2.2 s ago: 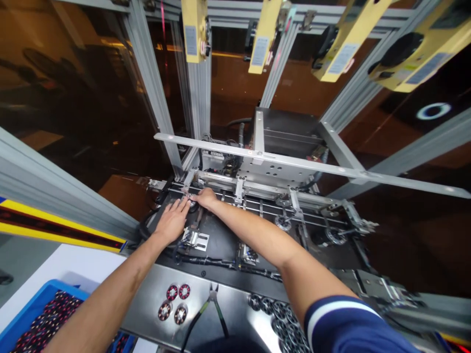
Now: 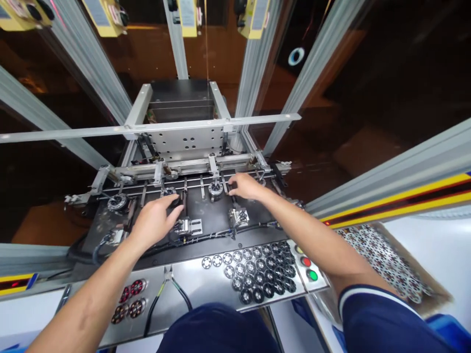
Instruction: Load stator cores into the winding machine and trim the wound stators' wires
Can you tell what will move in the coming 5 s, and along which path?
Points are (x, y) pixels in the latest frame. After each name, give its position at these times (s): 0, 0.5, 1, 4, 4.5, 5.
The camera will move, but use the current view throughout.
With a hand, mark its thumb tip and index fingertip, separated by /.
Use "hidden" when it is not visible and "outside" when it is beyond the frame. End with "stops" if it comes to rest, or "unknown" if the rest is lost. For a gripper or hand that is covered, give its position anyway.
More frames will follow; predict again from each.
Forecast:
left hand: (182, 208)/(179, 197) (211, 209)/(217, 191) (210, 210)/(218, 192) unknown
right hand: (226, 189)/(228, 185) (220, 186)/(222, 183) (218, 178)/(220, 177) (316, 291)/(317, 275) unknown

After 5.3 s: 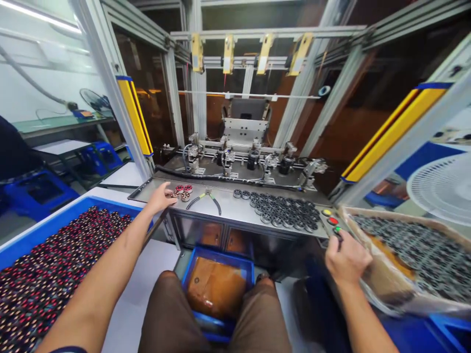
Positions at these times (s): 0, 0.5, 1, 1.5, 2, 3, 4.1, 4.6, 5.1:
copper-wound stator: (174, 195) (160, 197) (224, 274) (228, 284) (226, 273) (235, 280) (223, 277) (222, 276) (223, 282)
left hand: (176, 191)/(174, 186) (171, 199)/(157, 184) (220, 288)/(215, 255) (231, 299)/(222, 252) (228, 286)/(218, 243) (231, 295)/(225, 250) (230, 289)/(229, 263) (229, 288)/(229, 261) (229, 292)/(231, 264)
right hand: (332, 236)/(336, 228) (305, 244)/(312, 228) (238, 285)/(244, 298) (259, 316)/(261, 319) (229, 316)/(226, 307) (247, 298)/(257, 292) (243, 276)/(245, 277) (239, 284)/(242, 275) (241, 281)/(242, 285)

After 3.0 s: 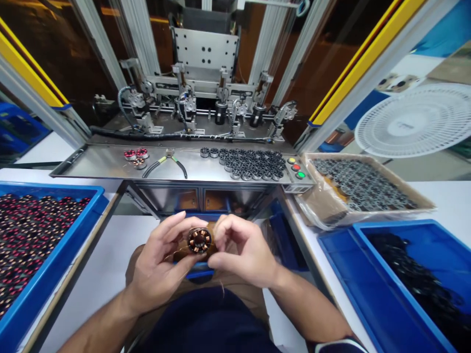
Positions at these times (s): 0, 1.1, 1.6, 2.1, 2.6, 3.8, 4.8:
copper-wound stator: (199, 241) (189, 239) (187, 239) (187, 245) (188, 245) (196, 250) (197, 241)
left hand: (198, 255)/(182, 214) (197, 249)/(191, 226) (196, 248)/(191, 224) (196, 252)/(192, 227) (196, 256)/(195, 230) (200, 264)/(207, 241) (195, 260)/(200, 232)
right hand: (209, 258)/(223, 247) (208, 235)/(211, 235) (203, 244)/(208, 234) (206, 241)/(207, 245) (211, 245)/(206, 234) (201, 269)/(202, 264) (212, 242)/(207, 244)

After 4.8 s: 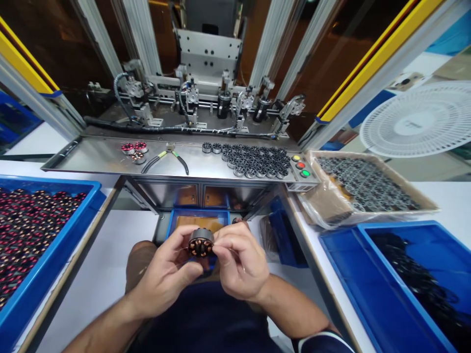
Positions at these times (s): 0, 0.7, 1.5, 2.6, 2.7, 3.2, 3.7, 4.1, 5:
copper-wound stator: (201, 243) (201, 255) (202, 249) (204, 247) (210, 247) (201, 253) (198, 255) (204, 241) (198, 249)
left hand: (200, 265)/(204, 234) (183, 279)/(184, 238) (203, 264)/(189, 238) (191, 258)/(201, 233) (193, 240)/(210, 242) (195, 260)/(201, 242) (165, 273)/(189, 226) (195, 262)/(199, 239) (200, 273)/(200, 227)
right hand: (218, 247)/(213, 249) (218, 250)/(214, 253) (213, 234)/(215, 253) (221, 244)/(216, 251) (221, 246)/(212, 250) (212, 274)/(213, 239) (215, 253)/(210, 255) (224, 245)/(216, 248) (211, 242)/(207, 247)

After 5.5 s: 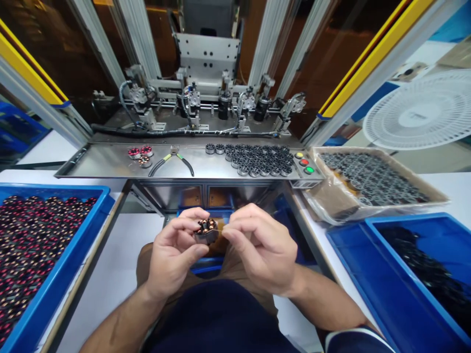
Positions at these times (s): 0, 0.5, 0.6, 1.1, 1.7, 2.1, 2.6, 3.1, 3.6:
copper-wound stator: (206, 231) (200, 231) (204, 234) (209, 239) (202, 237) (202, 243) (201, 247) (193, 242) (185, 237)
left hand: (206, 246)/(198, 228) (197, 244)/(192, 226) (200, 249)/(195, 231) (212, 255)/(210, 223) (198, 246)/(206, 226) (198, 254)/(202, 229) (197, 259)/(205, 242) (199, 254)/(196, 229) (193, 250)/(187, 224)
right hand: (226, 231)/(225, 239) (228, 232)/(205, 251) (226, 230)/(199, 251) (219, 250)/(214, 226) (218, 242)/(213, 245) (217, 247)/(222, 242) (220, 254)/(223, 238) (209, 293)/(213, 245) (214, 239)/(211, 244)

